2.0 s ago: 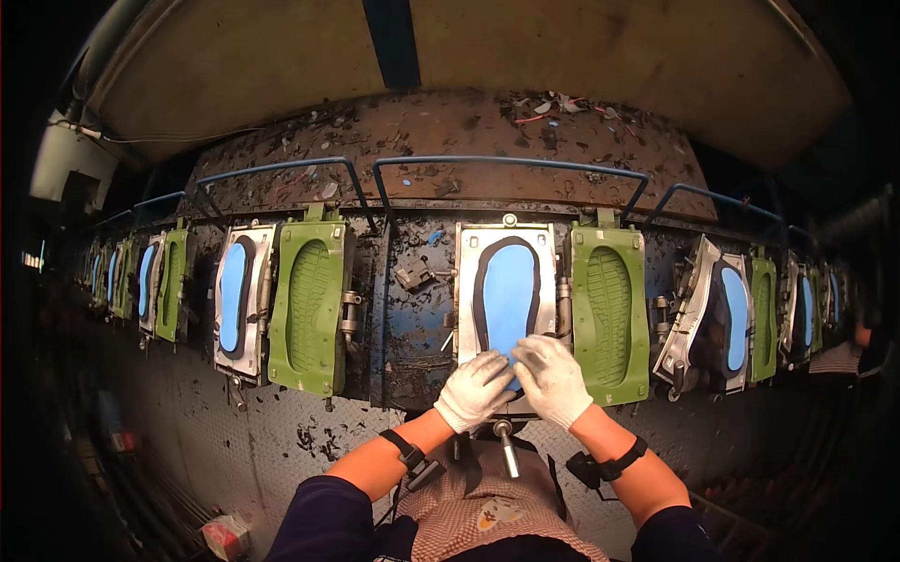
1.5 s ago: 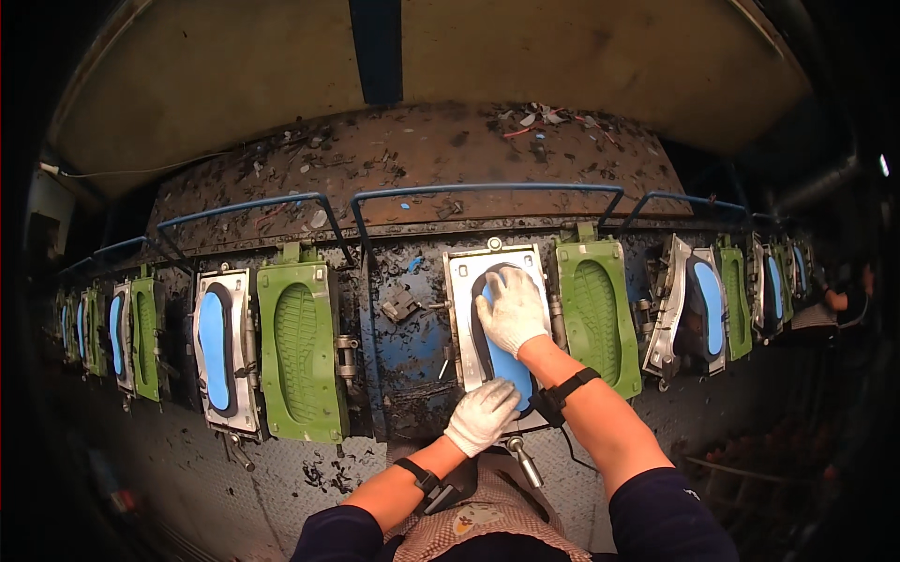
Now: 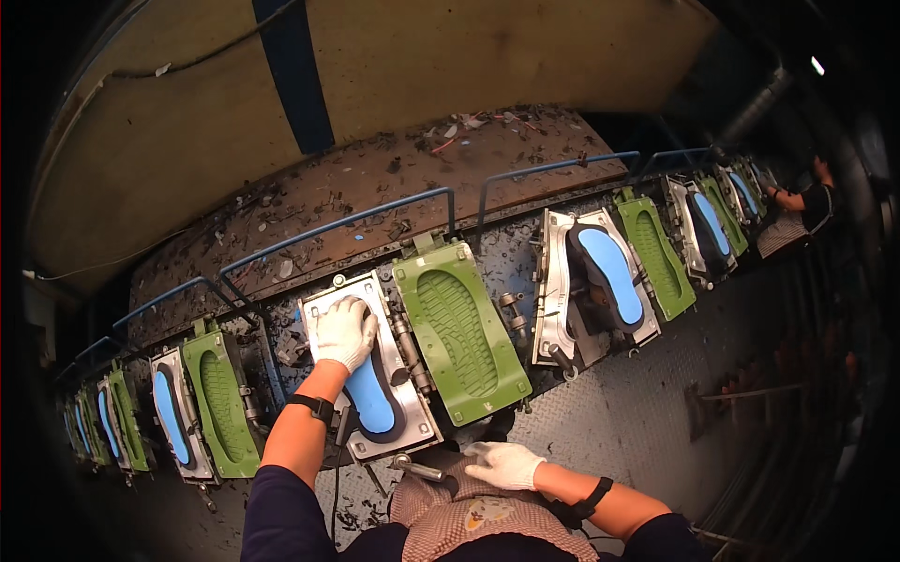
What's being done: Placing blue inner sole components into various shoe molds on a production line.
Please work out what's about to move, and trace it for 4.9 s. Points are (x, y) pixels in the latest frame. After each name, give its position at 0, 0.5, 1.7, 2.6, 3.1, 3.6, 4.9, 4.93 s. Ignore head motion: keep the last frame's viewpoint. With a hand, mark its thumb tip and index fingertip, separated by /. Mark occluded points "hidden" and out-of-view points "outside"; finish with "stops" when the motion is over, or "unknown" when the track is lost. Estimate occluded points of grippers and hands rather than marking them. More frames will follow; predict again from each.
left hand: (372, 319)/(363, 307) (366, 324)/(354, 300) (624, 328)/(622, 315) (638, 329)/(637, 313) (648, 336)/(646, 304) (548, 313)/(528, 314) (718, 271)/(690, 259) (718, 271)/(694, 255)
right hand: (468, 470)/(469, 453) (588, 313)/(595, 300) (636, 310)/(625, 295) (589, 252)/(584, 238) (662, 379)/(663, 372) (700, 320)/(692, 322) (733, 204)/(736, 186) (726, 214)/(727, 198)

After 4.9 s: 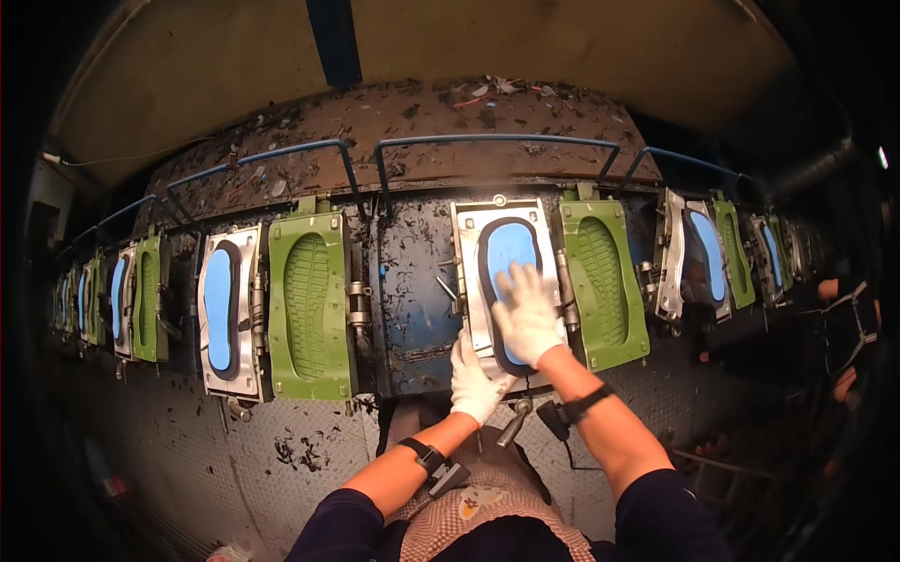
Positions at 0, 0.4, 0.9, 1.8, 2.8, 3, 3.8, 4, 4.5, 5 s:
blue insole with black rim: (707, 254) (707, 254) (707, 254) (707, 254) (707, 254) (706, 247) (728, 253) (704, 260) (708, 250) (708, 259)
left hand: (513, 372)/(459, 328) (516, 353)/(512, 337) (522, 373)/(522, 350) (527, 353)/(536, 320) (416, 323)/(399, 297) (522, 307)/(501, 285) (697, 313)/(658, 296) (694, 311)/(683, 279) (706, 301)/(701, 291) (708, 312)/(710, 297)
right hand: (521, 281)/(527, 248) (529, 347)/(529, 335) (499, 277)/(508, 258) (526, 432)/(533, 432) (689, 299)/(694, 284) (684, 253)/(690, 241) (721, 228)/(723, 208) (699, 254)/(694, 238) (710, 287)/(707, 288) (681, 227)/(679, 223)

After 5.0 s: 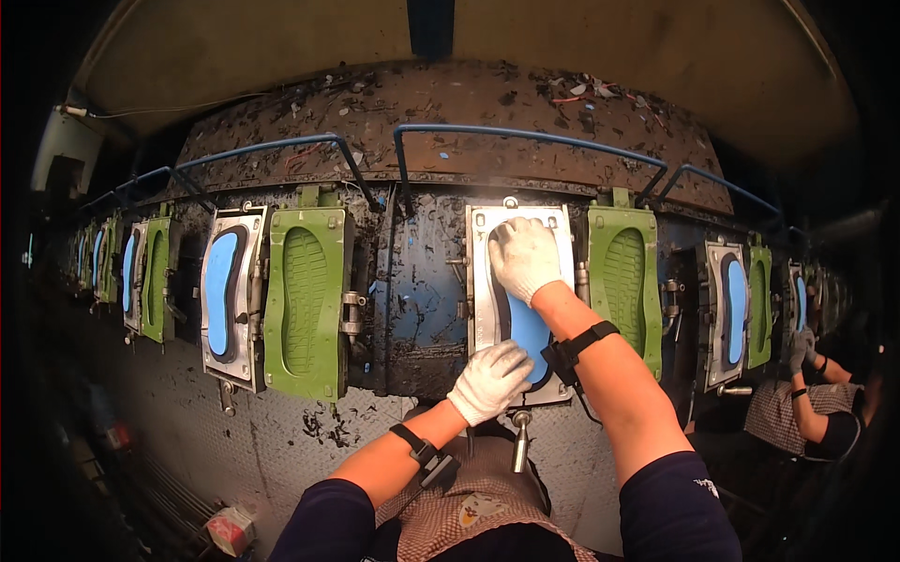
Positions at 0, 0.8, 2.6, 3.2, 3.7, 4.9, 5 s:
left hand: (525, 384)/(530, 364) (462, 257)/(463, 237) (737, 332)/(742, 320) (732, 348)/(735, 332) (734, 337)/(730, 308) (627, 288)/(612, 270) (667, 257)/(650, 241)
right hand: (495, 244)/(505, 236) (542, 428)/(543, 420) (708, 401)/(710, 394) (726, 391)/(727, 378) (736, 404)/(732, 400) (739, 439)/(736, 441) (740, 436)/(736, 437)

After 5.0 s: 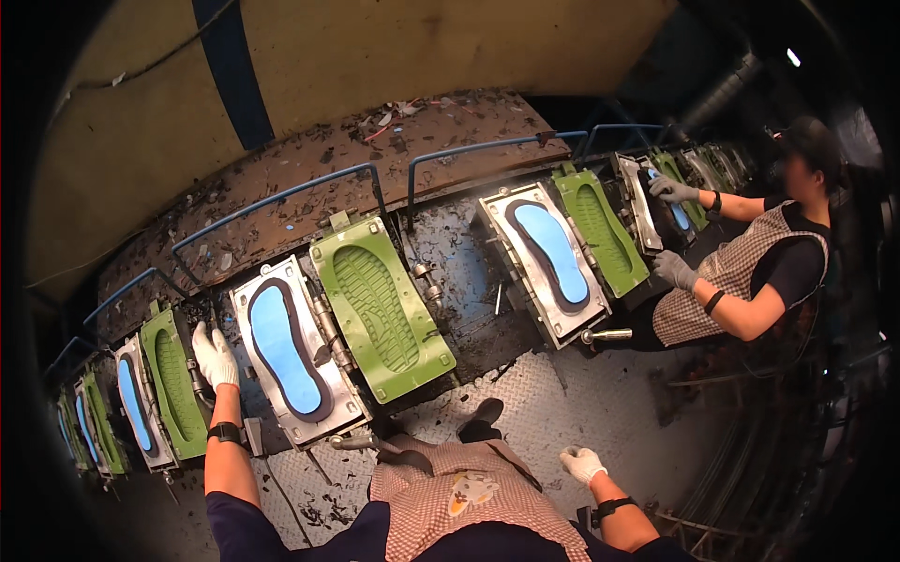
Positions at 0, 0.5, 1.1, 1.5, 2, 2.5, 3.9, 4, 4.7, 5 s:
left hand: (214, 330)/(200, 323) (567, 306)/(571, 285) (565, 304)/(562, 286) (566, 303)/(562, 286) (569, 303)/(565, 285) (540, 226)/(517, 210) (606, 319)/(596, 320) (650, 291)/(644, 284) (676, 217)/(676, 212) (678, 221)/(678, 214)
right hand: (561, 455)/(566, 451) (620, 407)/(618, 411) (562, 278)/(559, 277) (572, 283)/(569, 282) (569, 285)/(567, 283) (659, 436)/(671, 427) (681, 395)/(677, 397) (674, 402)/(670, 403) (697, 258)/(700, 244) (681, 281)/(680, 283)

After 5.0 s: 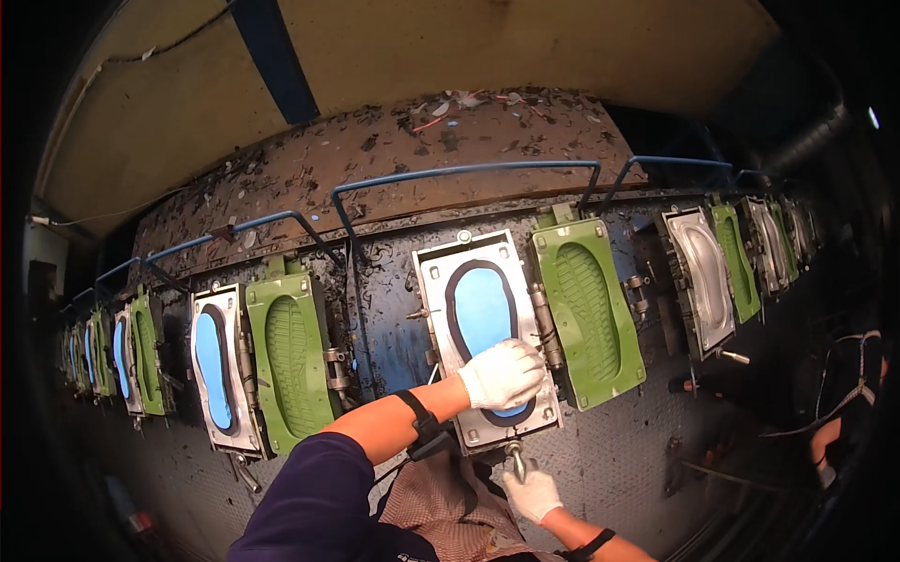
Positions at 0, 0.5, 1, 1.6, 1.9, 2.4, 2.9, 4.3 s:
left hand: (534, 386)/(539, 372) (513, 400)/(515, 367) (514, 396)/(510, 373) (508, 280)/(490, 265) (502, 276)/(487, 261) (502, 387)/(480, 362) (501, 394)/(479, 373) (493, 500)/(482, 494)
right hand: (503, 475)/(521, 468) (540, 446)/(537, 429) (617, 440)/(617, 425) (626, 432)/(628, 418) (631, 438)/(632, 425) (649, 430)/(648, 419) (648, 428)/(644, 422) outside

